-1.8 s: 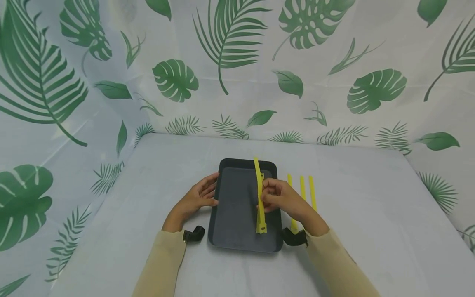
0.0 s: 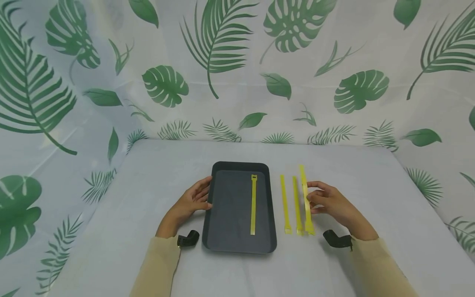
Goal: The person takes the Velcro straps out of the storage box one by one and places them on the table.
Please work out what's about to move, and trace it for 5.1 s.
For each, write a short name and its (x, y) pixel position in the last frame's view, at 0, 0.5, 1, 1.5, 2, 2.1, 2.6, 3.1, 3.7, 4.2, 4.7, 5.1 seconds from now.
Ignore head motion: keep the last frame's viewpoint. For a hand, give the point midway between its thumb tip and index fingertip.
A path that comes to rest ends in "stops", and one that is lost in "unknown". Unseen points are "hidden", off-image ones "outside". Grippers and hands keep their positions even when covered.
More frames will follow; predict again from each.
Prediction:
yellow Velcro strap: (306, 200) (316, 204) stops
yellow Velcro strap: (254, 205) (254, 205) (254, 205) (254, 205) (254, 205) (254, 205) (254, 205) (254, 205) (254, 205) (253, 203) (250, 203) (243, 197)
right hand: (312, 191) (322, 196) (325, 199) (327, 197) (309, 193) (306, 193) (292, 191) (279, 188) (260, 193) (258, 196) (259, 197) (255, 194)

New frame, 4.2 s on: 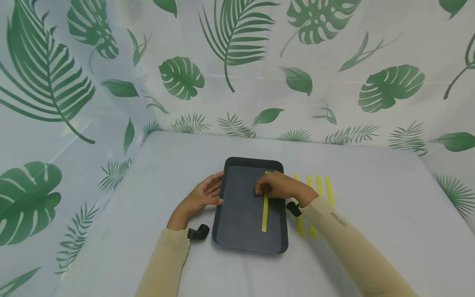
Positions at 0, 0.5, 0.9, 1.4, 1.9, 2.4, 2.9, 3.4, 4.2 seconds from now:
yellow Velcro strap: (266, 202) (262, 202) (256, 196) (259, 182) (271, 193) (289, 196) (303, 199) (318, 203) (343, 207)
right hand: (271, 195) (272, 196) (269, 193) (271, 188) (278, 190) (296, 191) (311, 192) (326, 193) (349, 197)

